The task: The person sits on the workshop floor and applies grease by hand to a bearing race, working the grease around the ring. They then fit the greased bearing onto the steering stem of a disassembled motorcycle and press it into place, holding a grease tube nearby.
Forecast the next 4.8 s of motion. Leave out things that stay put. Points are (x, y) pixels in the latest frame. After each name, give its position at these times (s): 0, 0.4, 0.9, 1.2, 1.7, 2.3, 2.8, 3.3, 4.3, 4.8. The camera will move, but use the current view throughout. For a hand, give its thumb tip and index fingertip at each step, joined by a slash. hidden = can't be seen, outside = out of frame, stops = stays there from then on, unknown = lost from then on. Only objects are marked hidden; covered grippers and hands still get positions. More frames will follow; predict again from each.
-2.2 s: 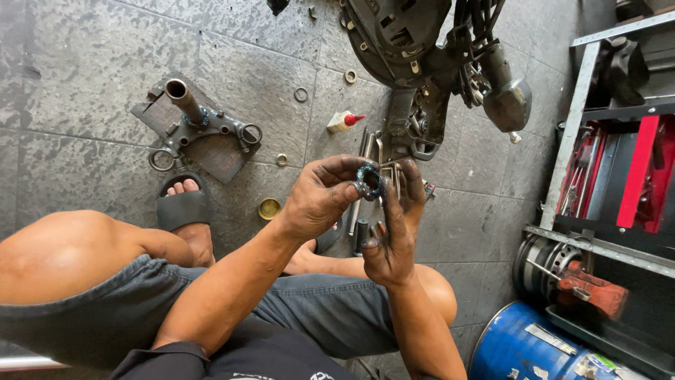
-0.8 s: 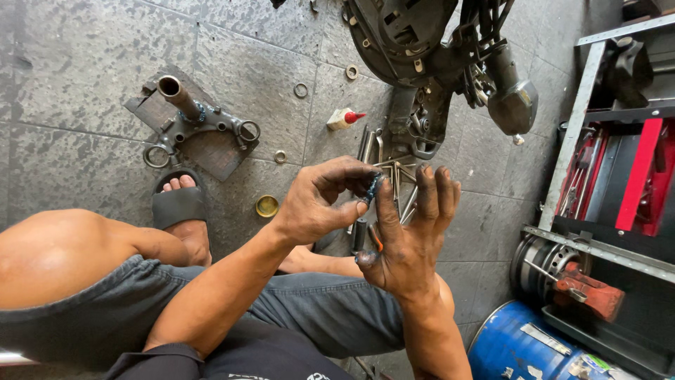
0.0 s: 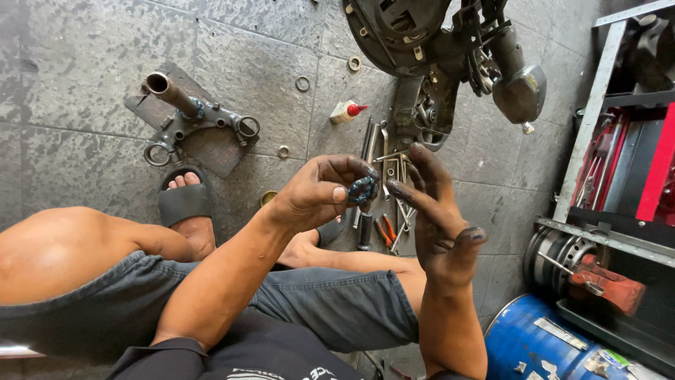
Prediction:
greased ball bearing ring: (362, 190) (359, 190) (360, 191) (355, 174) (363, 174) (363, 182) (362, 181) (365, 178) (357, 164) (359, 163)
left hand: (342, 193)/(371, 173) (340, 191)/(370, 172) (339, 186)/(369, 174) (334, 174)/(360, 149) (343, 180)/(360, 152) (343, 184)/(363, 160) (343, 180)/(363, 160) (343, 183)/(361, 155) (341, 181)/(345, 142) (345, 180)/(348, 141)
right hand: (486, 233)/(397, 189) (479, 218)/(389, 186) (416, 229)/(379, 168) (460, 233)/(386, 173) (469, 207)/(384, 173) (448, 198)/(383, 149) (382, 220)/(376, 164) (382, 197)/(408, 140) (353, 232)/(386, 168) (361, 235)/(375, 178)

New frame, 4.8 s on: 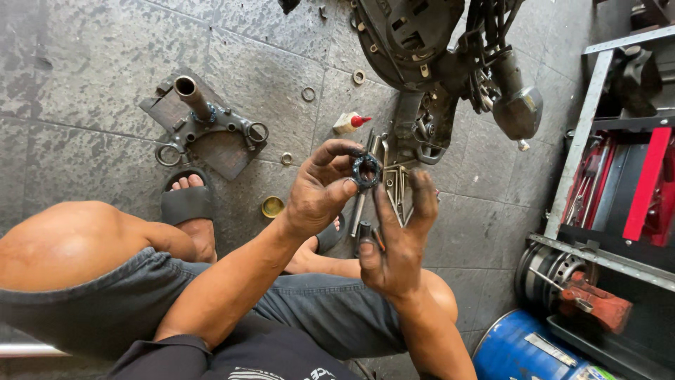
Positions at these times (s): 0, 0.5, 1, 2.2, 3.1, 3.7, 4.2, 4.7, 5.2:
greased ball bearing ring: (367, 172) (369, 188) (368, 181) (371, 174) (374, 170) (386, 179) (381, 180) (366, 176) (359, 175)
left hand: (353, 188)/(357, 150) (352, 178)/(372, 166) (351, 179)/(369, 158) (355, 180)/(370, 151) (367, 188)/(364, 145) (377, 205)/(388, 174) (375, 196)/(379, 165) (355, 192)/(357, 157) (348, 190)/(354, 155)
right hand: (367, 241)/(382, 187) (402, 222)/(389, 179) (386, 249)/(379, 198) (384, 240)/(388, 183) (377, 244)/(394, 189) (396, 244)/(383, 182) (386, 253)/(383, 184) (366, 246)/(394, 181) (401, 247)/(390, 175)

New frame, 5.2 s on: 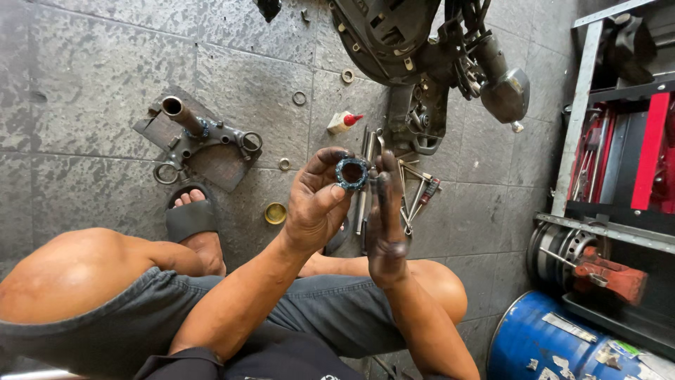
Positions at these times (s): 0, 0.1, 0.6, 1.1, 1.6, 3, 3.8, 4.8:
greased ball bearing ring: (351, 173) (354, 176) (355, 177) (350, 172) (359, 177) (254, 202) (309, 198) (315, 203)
left hand: (341, 190)/(344, 154) (343, 192)/(346, 156) (349, 196)/(344, 158) (352, 191)/(337, 156) (357, 196)/(345, 159) (262, 227)/(223, 186) (308, 221)/(287, 181) (313, 225)/(301, 183)
right hand: (399, 242)/(381, 170) (425, 241)/(387, 171) (417, 242)/(381, 167) (345, 243)/(378, 167) (401, 195)/(402, 142) (272, 169)/(273, 142) (330, 196)/(322, 169) (334, 213)/(327, 183)

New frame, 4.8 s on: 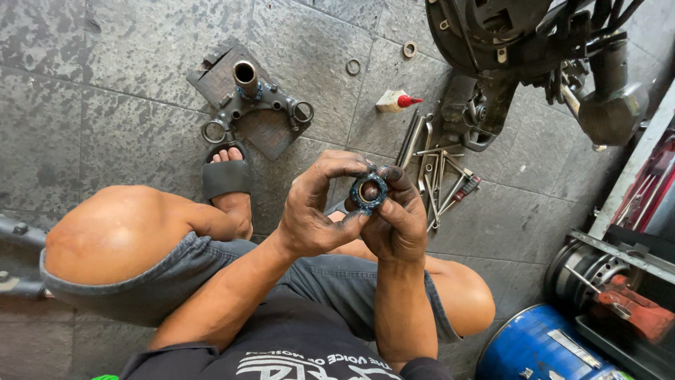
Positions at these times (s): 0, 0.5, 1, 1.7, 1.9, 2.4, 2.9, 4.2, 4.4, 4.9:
greased ball bearing ring: (369, 191) (371, 192) (345, 192) (402, 227) (419, 241) (422, 270) (422, 274) (365, 192) (372, 156) hidden
squeeze bottle with red nozzle: (395, 101) (395, 101) (395, 101) (390, 104) (380, 134) (304, 157) (311, 149) (443, 127) outside hidden
left hand: (363, 214)/(362, 170) (366, 211)/(365, 168) (350, 213)/(350, 174) (399, 253)/(398, 208) (412, 267)/(410, 222) (413, 300)/(414, 248) (413, 304)/(415, 252) (365, 213)/(369, 170) (367, 175)/(367, 116) unknown
right hand: (386, 204)/(385, 171) (387, 205)/(389, 174) (390, 178)/(392, 161) (386, 95)/(431, 94) (378, 140)/(407, 108) (320, 162)/(323, 113) (327, 149)/(332, 102) (460, 153)/(472, 76) outside unknown

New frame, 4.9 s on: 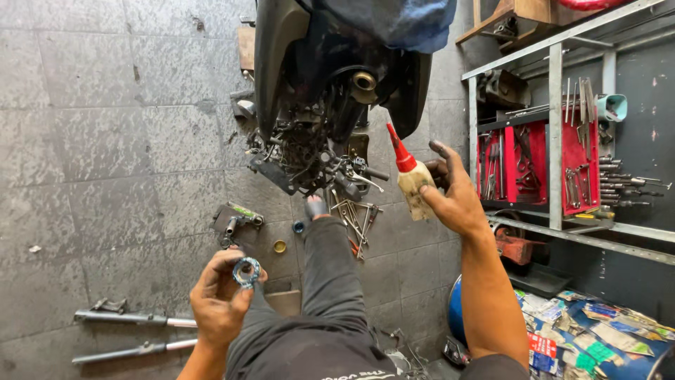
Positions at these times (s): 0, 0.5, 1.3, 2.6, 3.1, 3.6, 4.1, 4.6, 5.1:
greased ball bearing ring: (247, 271) (308, 213) (307, 196) hidden hidden hidden (353, 95) (351, 96) (348, 102)
squeeze bottle with red nozzle: (412, 179) (412, 123) (403, 99) (439, 149) (442, 159) (444, 158) (450, 154) (454, 150) (420, 150)
left hand: (254, 287)/(244, 259) (316, 227)/(295, 203) (319, 210)/(295, 187) (342, 114)/(352, 97) (349, 121)/(354, 106) (354, 114)/(360, 95) (351, 109)/(349, 92) (346, 107)/(343, 97) (345, 110)/(345, 100)
right hand: (423, 189)/(433, 143) (426, 138)/(420, 85) (424, 115)/(405, 63) (450, 165)/(456, 123) (451, 177)/(460, 137) (451, 179)/(462, 140) (456, 174)/(469, 135) (461, 168)/(475, 132) (432, 169)/(438, 124)

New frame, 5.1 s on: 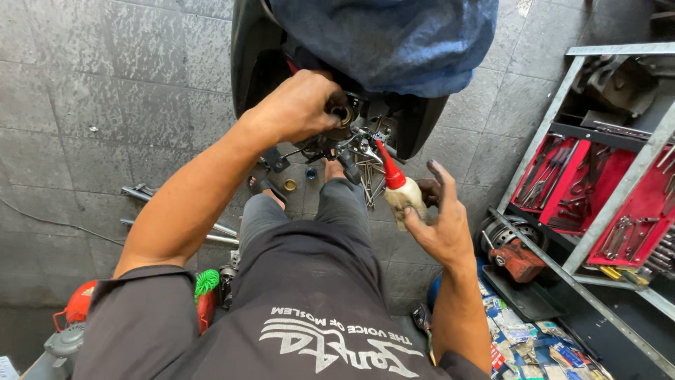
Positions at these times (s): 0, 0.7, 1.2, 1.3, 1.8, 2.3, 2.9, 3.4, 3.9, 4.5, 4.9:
squeeze bottle with red nozzle: (400, 190) (404, 166) (397, 170) (398, 171) (393, 167) (393, 162) (400, 159) (400, 159) (391, 163) (410, 172) (419, 189)
left hand: (335, 121)/(342, 106) (340, 99)/(339, 89) (337, 103)/(346, 88) (338, 106)/(349, 92) (339, 109)/(347, 96) (336, 104)/(347, 95) (326, 104)/(336, 94) (331, 110)/(337, 97) (320, 108)/(326, 96) (341, 118)/(343, 102) (338, 119)/(348, 102)
right hand: (409, 209)/(436, 164) (411, 179)/(437, 136) (403, 183)/(429, 136) (405, 186)/(430, 139) (402, 185)/(420, 129) (404, 181)/(416, 122) (411, 182)/(422, 118) (411, 181)/(424, 118) (405, 183)/(414, 120) (419, 189)/(440, 132) (426, 206)/(455, 155)

